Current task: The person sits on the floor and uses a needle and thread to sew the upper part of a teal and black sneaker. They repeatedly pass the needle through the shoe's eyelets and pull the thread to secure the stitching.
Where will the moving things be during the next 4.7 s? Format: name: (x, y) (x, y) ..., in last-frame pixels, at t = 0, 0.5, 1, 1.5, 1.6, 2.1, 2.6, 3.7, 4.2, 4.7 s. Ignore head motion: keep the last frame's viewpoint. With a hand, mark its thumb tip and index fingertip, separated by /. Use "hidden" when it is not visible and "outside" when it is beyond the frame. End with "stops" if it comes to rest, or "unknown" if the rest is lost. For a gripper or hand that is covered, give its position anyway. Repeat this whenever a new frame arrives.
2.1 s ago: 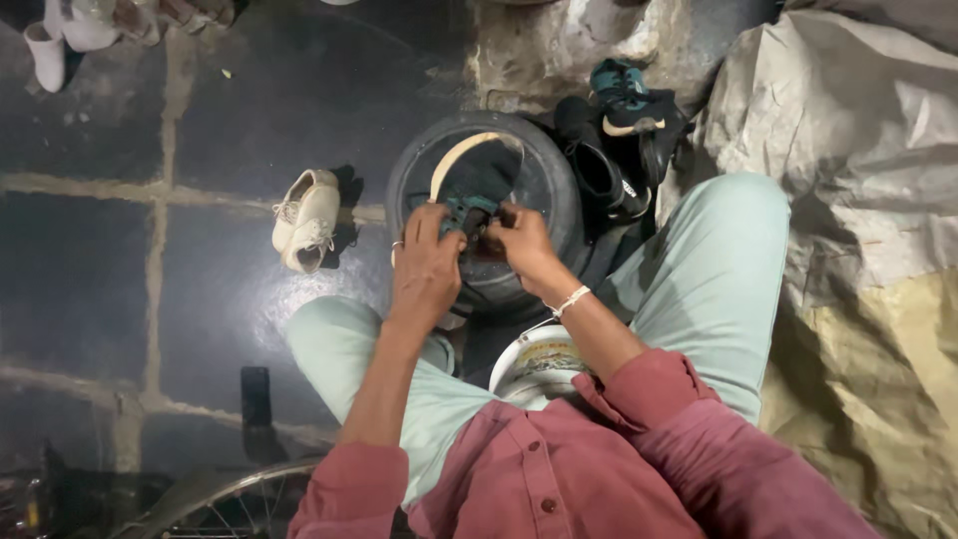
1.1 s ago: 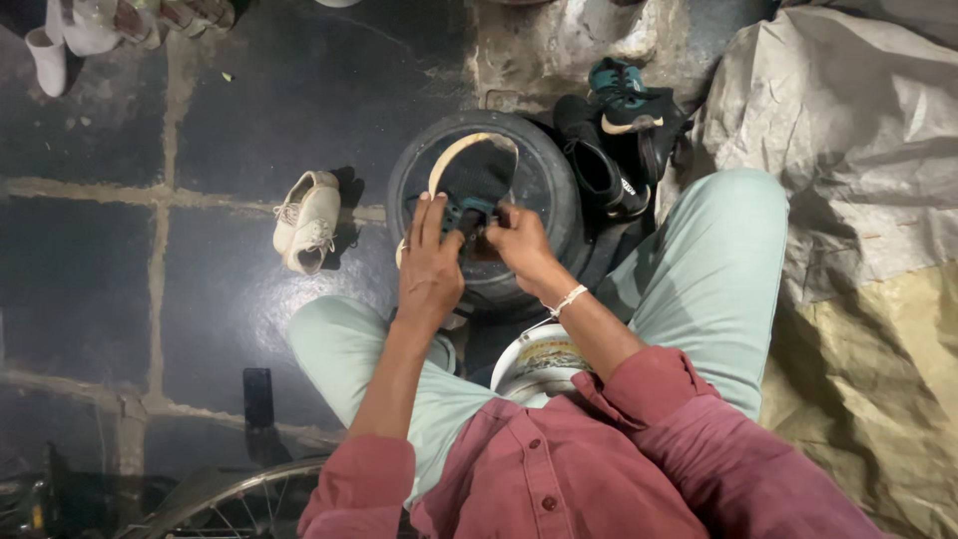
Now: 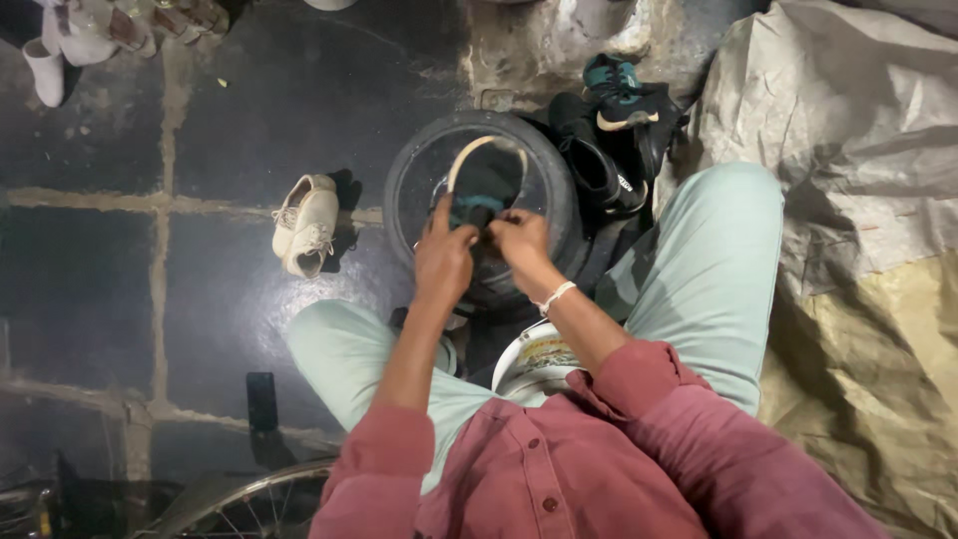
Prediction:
teal and black sneaker: (477, 198) (504, 196) (510, 203) (497, 200) (495, 201) (496, 213) (493, 209) (502, 207) (409, 180) (399, 187)
black shoelace: (485, 228) (503, 226) (504, 233) (487, 220) (487, 219) (494, 224) (496, 228) (488, 241) (508, 246) (428, 237)
left hand: (472, 237)/(477, 233) (494, 223)/(499, 216) (497, 223)/(499, 222) (464, 229)/(456, 227) (478, 242)/(461, 235) (488, 238)/(469, 239) (493, 235)/(470, 225) (488, 231)/(488, 232) (408, 226)/(398, 220) (390, 240)/(382, 226)
right hand: (492, 223)/(490, 219) (522, 223)/(515, 217) (508, 236)/(512, 228) (518, 228)/(516, 213) (515, 225)/(517, 209) (509, 234)/(511, 216) (521, 234)/(514, 216) (488, 236)/(494, 241) (568, 300)/(568, 293) (440, 250)/(451, 222)

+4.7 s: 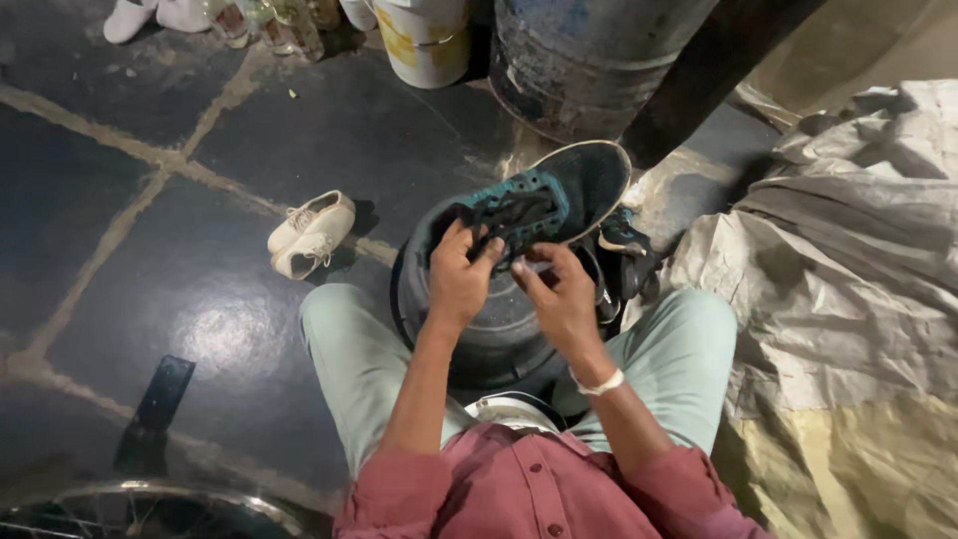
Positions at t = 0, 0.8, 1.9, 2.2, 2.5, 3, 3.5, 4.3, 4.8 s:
teal and black sneaker: (527, 205) (515, 235) (548, 261) (547, 269) (547, 263) (549, 261) (544, 251) (547, 255) (542, 258)
black shoelace: (510, 255) (515, 308) (535, 304) (537, 304) (537, 306) (530, 309) (519, 292) (538, 288) (519, 310)
left hand: (500, 238)/(493, 228) (507, 267)/(493, 258) (531, 289)/(527, 279) (532, 294)/(519, 290) (529, 286)/(513, 289) (515, 272)/(503, 297) (492, 256)/(515, 271) (514, 267)/(514, 281) (507, 266)/(509, 283)
right hand: (518, 267)/(532, 251) (548, 331)/(550, 312) (543, 311)/(537, 314) (552, 312)/(542, 313) (553, 320)/(546, 320) (541, 310)/(538, 320) (512, 299)/(529, 293) (569, 291)/(569, 289) (513, 334)/(522, 339)

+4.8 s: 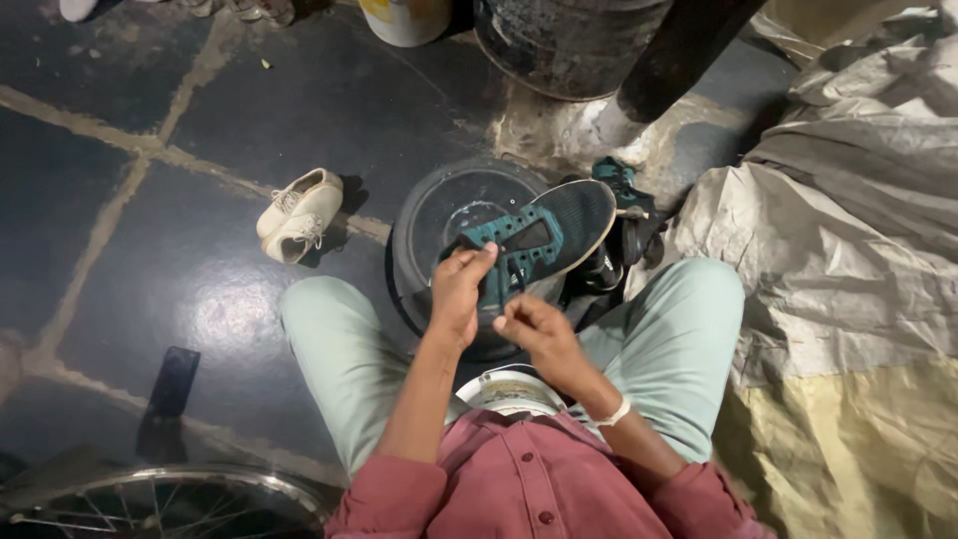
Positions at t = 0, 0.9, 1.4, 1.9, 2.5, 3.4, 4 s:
teal and black sneaker: (527, 240) (519, 238) (499, 236) (467, 236) (489, 232) (484, 251) (479, 268)
black shoelace: (504, 296) (511, 294) (508, 283) (550, 260) (482, 300) (483, 292) (497, 303)
left hand: (490, 250)/(494, 267) (496, 256)/(495, 254) (484, 254)/(480, 252) (460, 251)/(455, 249) (476, 251)/(474, 248) (474, 261)/(474, 261) (468, 272)/(466, 268)
right hand: (499, 322)/(510, 327) (517, 297)/(526, 293) (513, 291)/(519, 293) (677, 271)/(666, 263) (529, 320)/(533, 301) (483, 302)/(487, 298) (519, 313)/(512, 302)

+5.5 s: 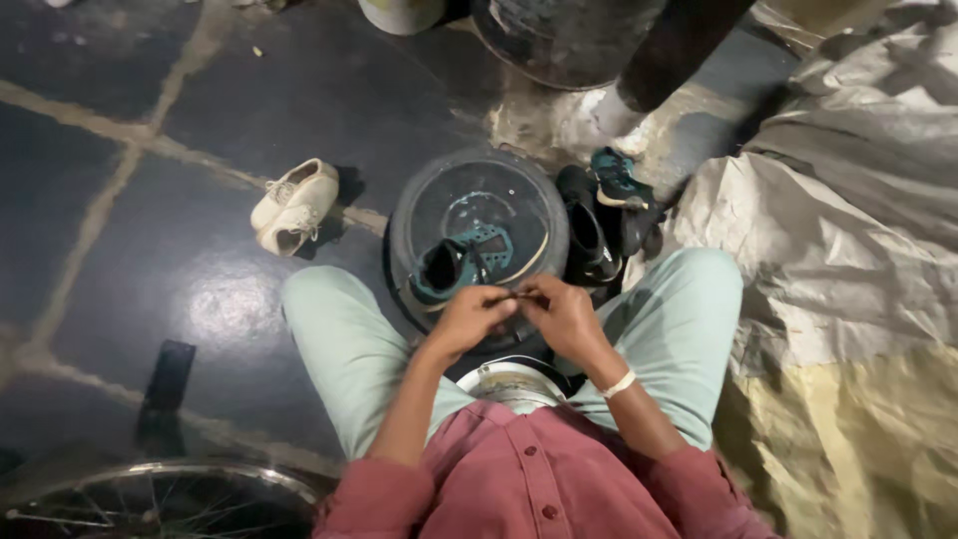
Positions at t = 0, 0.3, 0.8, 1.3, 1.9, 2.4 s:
black shoelace: (509, 293) (503, 301) (494, 289) (482, 282) stops
left hand: (514, 303)/(517, 298) (504, 309)/(503, 307) (455, 245)/(456, 239) (474, 251)/(475, 247) (474, 257)/(479, 258) (479, 253)/(484, 251)
right hand: (525, 304)/(521, 289) (515, 302)/(513, 296) (516, 295)/(517, 274) (493, 291)/(486, 265) (487, 285)/(488, 275) (493, 270)/(495, 261)

